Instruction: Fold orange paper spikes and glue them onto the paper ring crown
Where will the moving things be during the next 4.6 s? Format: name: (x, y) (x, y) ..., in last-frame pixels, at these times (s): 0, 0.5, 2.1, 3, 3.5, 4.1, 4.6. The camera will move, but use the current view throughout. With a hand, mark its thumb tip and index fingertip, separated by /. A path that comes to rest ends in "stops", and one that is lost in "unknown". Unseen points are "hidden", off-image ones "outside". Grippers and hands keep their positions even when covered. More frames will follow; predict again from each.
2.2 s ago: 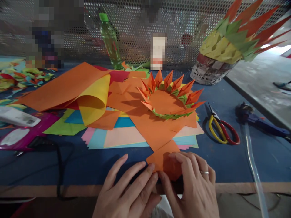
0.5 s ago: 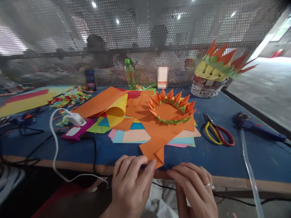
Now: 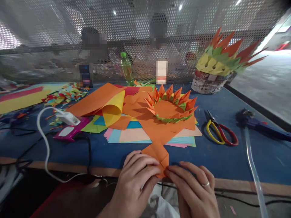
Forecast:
small folded orange paper: (157, 157) (158, 156) (160, 158) (163, 159) (164, 159) (162, 155) (162, 154)
left hand: (154, 170)/(163, 175) (155, 165)/(155, 171) (156, 164)/(155, 162) (153, 166)/(159, 167) (154, 184)/(164, 176) (155, 165)/(160, 172) (153, 162)/(161, 172)

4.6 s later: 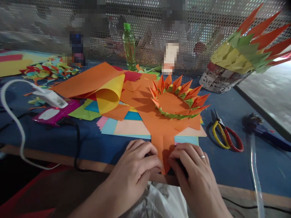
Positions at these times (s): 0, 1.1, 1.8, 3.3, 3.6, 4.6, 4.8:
left hand: (152, 161)/(160, 174) (160, 162)/(163, 167) (164, 159)/(165, 165) (163, 159)/(163, 165) (158, 158)/(162, 142) (146, 149)/(152, 136) (144, 167)/(159, 156)
right hand: (175, 158)/(171, 163) (174, 158)/(170, 161) (173, 159)/(171, 162) (174, 159)/(171, 161) (174, 166)/(171, 155) (169, 165)/(171, 149) (169, 165)/(169, 152)

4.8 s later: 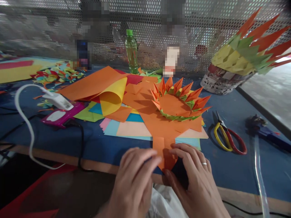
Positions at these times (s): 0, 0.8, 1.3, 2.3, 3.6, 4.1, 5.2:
left hand: (145, 168)/(160, 157) (158, 189)/(167, 176) (157, 190)/(165, 178) (167, 195)/(169, 174) (164, 191)/(169, 174) (164, 192)/(170, 174) (154, 178)/(166, 171)
right hand: (171, 167)/(171, 153) (173, 160)/(173, 162) (172, 158)/(173, 162) (171, 161)/(174, 156) (169, 158)/(177, 150) (184, 154)/(179, 150) (176, 168)/(172, 168)

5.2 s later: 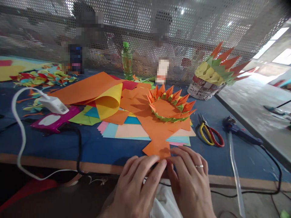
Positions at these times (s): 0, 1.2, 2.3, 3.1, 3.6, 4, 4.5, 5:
left hand: (154, 172)/(164, 164) (148, 168)/(155, 170) (150, 162)/(153, 170) (150, 162)/(153, 156) (146, 161)/(154, 155) (152, 160)/(150, 148) (143, 160)/(150, 149) (150, 177)/(158, 168)
right hand: (172, 161)/(168, 162) (170, 171)/(164, 164) (170, 174)/(164, 169) (166, 171)/(160, 167) unknown

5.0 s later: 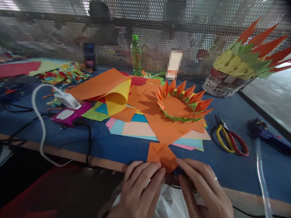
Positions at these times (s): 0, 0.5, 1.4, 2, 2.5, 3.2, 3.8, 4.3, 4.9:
small folded orange paper: (162, 157) (162, 158) (169, 160) (168, 159) (167, 157) stops
left hand: (155, 180)/(164, 171) (155, 182)/(164, 174) (156, 180)/(164, 171) (157, 177)/(163, 172) (157, 176)/(160, 176) (159, 177)/(164, 172) (160, 179)/(165, 170) stops
right hand: (184, 175)/(177, 161) (181, 164)/(171, 162) (178, 175)/(172, 174) (175, 174)/(174, 175) (171, 166)/(175, 169) (171, 165)/(176, 169) (171, 165)/(176, 168) (180, 166)/(176, 160) (175, 164)/(178, 155)

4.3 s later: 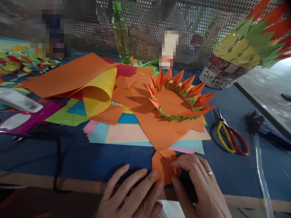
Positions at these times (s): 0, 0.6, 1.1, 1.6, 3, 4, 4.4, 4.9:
small folded orange paper: (165, 167) (166, 166) (166, 168) (168, 175) (168, 181) (158, 169) stops
left hand: (155, 197)/(162, 185) (157, 201)/(163, 186) (151, 204)/(159, 191) (152, 203)/(163, 186) (150, 176)/(175, 173) (151, 184)/(163, 183) (150, 185)/(162, 187) (153, 179)/(158, 186)
right hand: (179, 175)/(175, 170) (174, 174)/(177, 164) (182, 177)/(178, 167) (183, 179)/(183, 171) (178, 192)/(172, 178) (178, 191)/(171, 186) (170, 191)/(166, 187) (168, 186)/(166, 187)

